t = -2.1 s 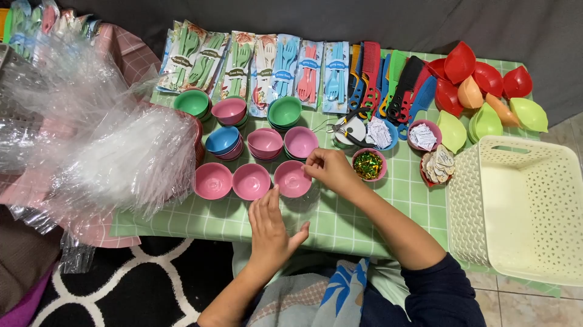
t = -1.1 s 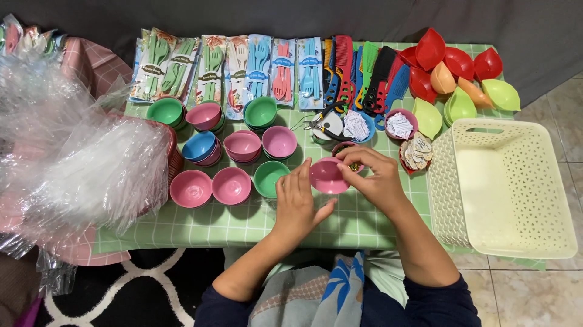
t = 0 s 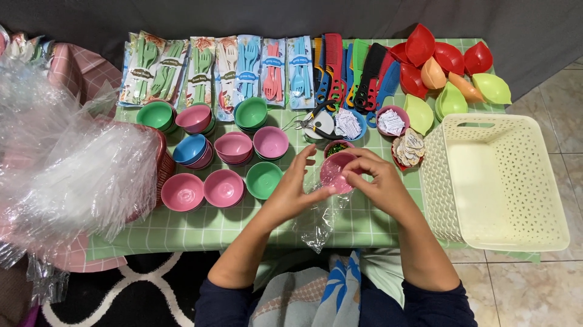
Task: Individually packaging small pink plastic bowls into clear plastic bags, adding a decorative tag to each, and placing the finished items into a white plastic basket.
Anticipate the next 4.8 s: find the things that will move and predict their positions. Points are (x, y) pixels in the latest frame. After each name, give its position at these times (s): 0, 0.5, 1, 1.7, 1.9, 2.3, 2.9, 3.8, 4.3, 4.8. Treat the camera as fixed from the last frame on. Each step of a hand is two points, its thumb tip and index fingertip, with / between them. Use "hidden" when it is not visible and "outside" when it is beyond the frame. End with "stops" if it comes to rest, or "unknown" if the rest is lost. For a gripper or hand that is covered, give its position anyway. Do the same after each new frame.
small pink plastic bowl: (339, 173) (328, 164) (320, 153) (326, 156) (324, 155) (325, 157) (324, 159) (326, 164) (333, 190) (332, 194)
clear plastic bag: (322, 216) (314, 213) (311, 190) (322, 190) (316, 188) (316, 189) (314, 189) (317, 194) (326, 218) (327, 222)
red leaf-shaped dish of tags: (407, 150) (407, 150) (407, 150) (407, 150) (407, 150) (400, 153) (384, 160) (368, 159) (362, 147) (362, 147)
left hand: (336, 197)/(313, 146) (315, 160)/(328, 168) (309, 144)/(318, 139) (308, 145)/(329, 146) (302, 144)/(326, 146) (303, 148)/(323, 150) (303, 149)/(321, 150) (305, 153)/(324, 161) (315, 175)/(333, 184) (316, 180)/(331, 187)
right hand: (345, 173)/(343, 173) (327, 164)/(328, 164) (332, 135)/(317, 129) (336, 139)/(340, 136) (357, 126)/(354, 123) (406, 138)/(418, 127) (382, 150)/(397, 140) (374, 162)/(382, 147) (376, 150)/(375, 144) (374, 146)/(373, 138)

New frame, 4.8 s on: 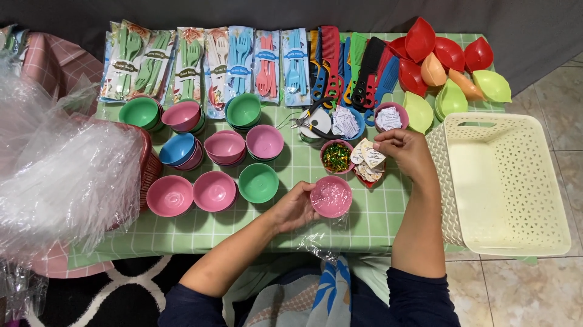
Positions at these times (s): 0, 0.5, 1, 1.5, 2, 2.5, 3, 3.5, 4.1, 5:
small pink plastic bowl: (331, 197) (328, 192) (326, 188) (327, 190) (323, 186) (328, 191) (327, 210) (326, 183) (324, 190) (328, 176)
clear plastic bag: (325, 226) (323, 222) (320, 218) (320, 218) (319, 215) (336, 219) (331, 223) (323, 196) (327, 186) (329, 163)
heart-shaped paper tag: (373, 156) (370, 150) (334, 161) (333, 176) (326, 183) (333, 187) (333, 204) (332, 182) (329, 186) (332, 168)
left hand: (313, 182)/(329, 189) (310, 180)/(327, 186) (308, 173)/(329, 178) (309, 177)/(325, 176) (310, 171)/(326, 166) (309, 176)/(316, 174) (309, 177)/(313, 184) (312, 168)/(322, 158) (313, 156)/(328, 152) (310, 143)/(317, 142)
right hand: (374, 147)/(374, 138) (382, 145)/(379, 137) (345, 159)/(345, 153) (345, 168)/(341, 168) (337, 176)/(332, 176) (331, 180)/(330, 177) (326, 186)/(326, 184) (337, 175)/(341, 161) (341, 159)/(340, 153) (345, 144)/(345, 146)

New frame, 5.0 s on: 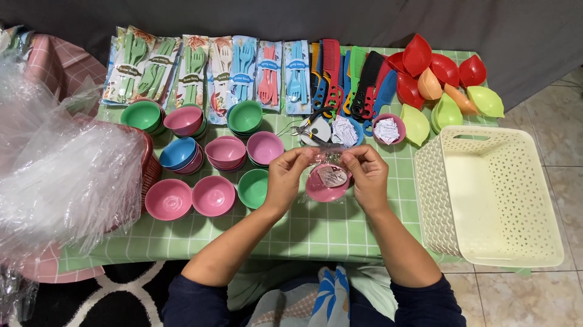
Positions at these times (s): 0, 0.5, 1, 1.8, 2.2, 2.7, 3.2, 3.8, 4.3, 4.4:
small pink plastic bowl: (327, 183) (316, 188) (310, 189) (318, 194) (321, 190) (326, 192) (326, 189) (320, 179) (318, 183) (316, 183)
clear plastic bag: (328, 171) (315, 173) (315, 173) (322, 181) (324, 179) (330, 177) (327, 176) (325, 172) (321, 175) (318, 174)
heart-shaped paper tag: (332, 176) (324, 184) (315, 186) (322, 191) (326, 187) (330, 188) (332, 186) (329, 177) (324, 177) (322, 180)
left hand: (310, 151)/(317, 150) (293, 152)/(306, 148) (301, 154)/(310, 158) (314, 166)/(321, 164) (318, 163)/(324, 163) (326, 160)/(328, 161) (320, 160)/(324, 162) (318, 161)/(316, 157) (306, 152)/(304, 156) (306, 152)/(304, 153)
right hand: (344, 153)/(344, 154) (330, 156)/(329, 157) (331, 149)/(334, 127) (325, 155)/(318, 158) (330, 156)/(323, 167) (333, 165)/(320, 145) (326, 159)/(317, 145) (324, 156)/(317, 154) (315, 160)/(314, 162) (314, 159)/(311, 161)

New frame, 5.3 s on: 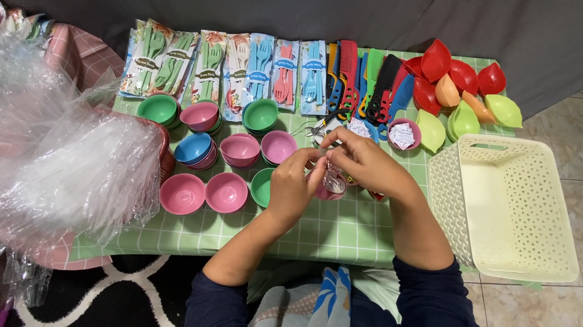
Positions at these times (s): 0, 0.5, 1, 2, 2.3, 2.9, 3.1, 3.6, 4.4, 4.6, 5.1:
small pink plastic bowl: (329, 184) (322, 186) (326, 184) (325, 181) (325, 182) (323, 181) (319, 176) stops
clear plastic bag: (332, 175) (321, 175) (325, 172) (328, 175) (325, 172) (324, 171) (323, 170) (321, 172) (324, 165) (324, 164) (321, 172)
left hand: (322, 160)/(318, 157) (317, 160)/(316, 160) (323, 161)/(325, 155) (327, 166)/(323, 162) (320, 164)/(319, 164) (320, 161)/(325, 163) (325, 167)/(330, 159) (331, 170)/(329, 161) (323, 163)/(323, 165) (322, 162)/(324, 163) (331, 170)/(329, 161)
right hand: (332, 158)/(322, 152) (323, 166)/(321, 161) (331, 158)/(326, 156) (337, 161)/(326, 157) (330, 165)/(327, 164) (329, 167)/(327, 165) (335, 166)/(332, 161) (340, 165)/(336, 161) (326, 169)/(326, 170) (325, 168)/(325, 166) (336, 164)/(339, 159)

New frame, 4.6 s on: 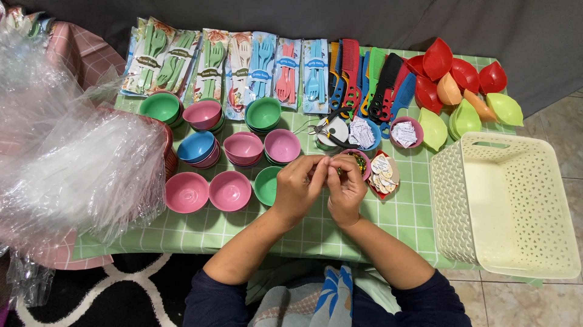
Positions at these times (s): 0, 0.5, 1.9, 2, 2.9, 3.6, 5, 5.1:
small pink plastic bowl: (324, 173) (324, 173) (324, 208) (329, 206) (312, 182) (308, 179) (333, 197) (333, 195)
clear plastic bag: (329, 162) (326, 170) (328, 198) (332, 197) (312, 176) (309, 173) (331, 186) (331, 185)
heart-shaped paper tag: hidden hidden (331, 209) (336, 207) (317, 179) (312, 174) (335, 192) (334, 189)
left hand: (326, 160)/(329, 161) (336, 168)/(334, 159) (333, 174)/(348, 175) (335, 172)/(350, 174) (313, 149)/(319, 156) (306, 143)/(313, 152) (327, 165)/(329, 172) (326, 163)/(329, 171)
right hand: (329, 166)/(329, 164) (341, 162)/(343, 157) (343, 165)/(343, 171) (344, 161)/(343, 166) (392, 129)/(391, 124) (354, 164)/(353, 160) (342, 169)/(342, 171) (342, 169)/(342, 169)

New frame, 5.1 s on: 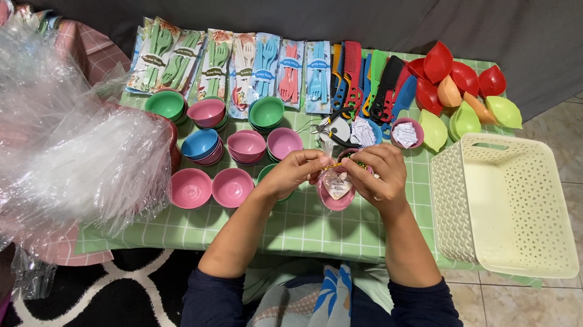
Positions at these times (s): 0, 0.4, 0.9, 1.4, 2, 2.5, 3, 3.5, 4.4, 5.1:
small pink plastic bowl: (336, 191) (332, 183) (330, 177) (327, 183) (334, 194) (330, 199) (330, 192) stops
heart-shaped paper tag: (337, 185) (332, 176) (333, 172) (334, 181) (341, 193) (337, 199) (335, 191) (334, 183) (337, 183) (333, 186)
left hand: (330, 159)/(332, 167) (334, 167)/(332, 166) (328, 164)/(329, 160) (330, 162)/(337, 157) (331, 165)/(342, 163) (335, 170)/(345, 166) (329, 169)/(336, 160) (327, 160)/(327, 158) (320, 149)/(325, 147) (321, 147)/(322, 136)
right hand: (345, 164)/(345, 164) (340, 165)/(339, 164) (339, 161)/(337, 156) (340, 155)/(338, 156) (325, 162)/(330, 166) (339, 166)/(332, 159) (334, 162)/(333, 161) (328, 169)/(329, 164) (329, 161)/(331, 163) (327, 162)/(328, 165)

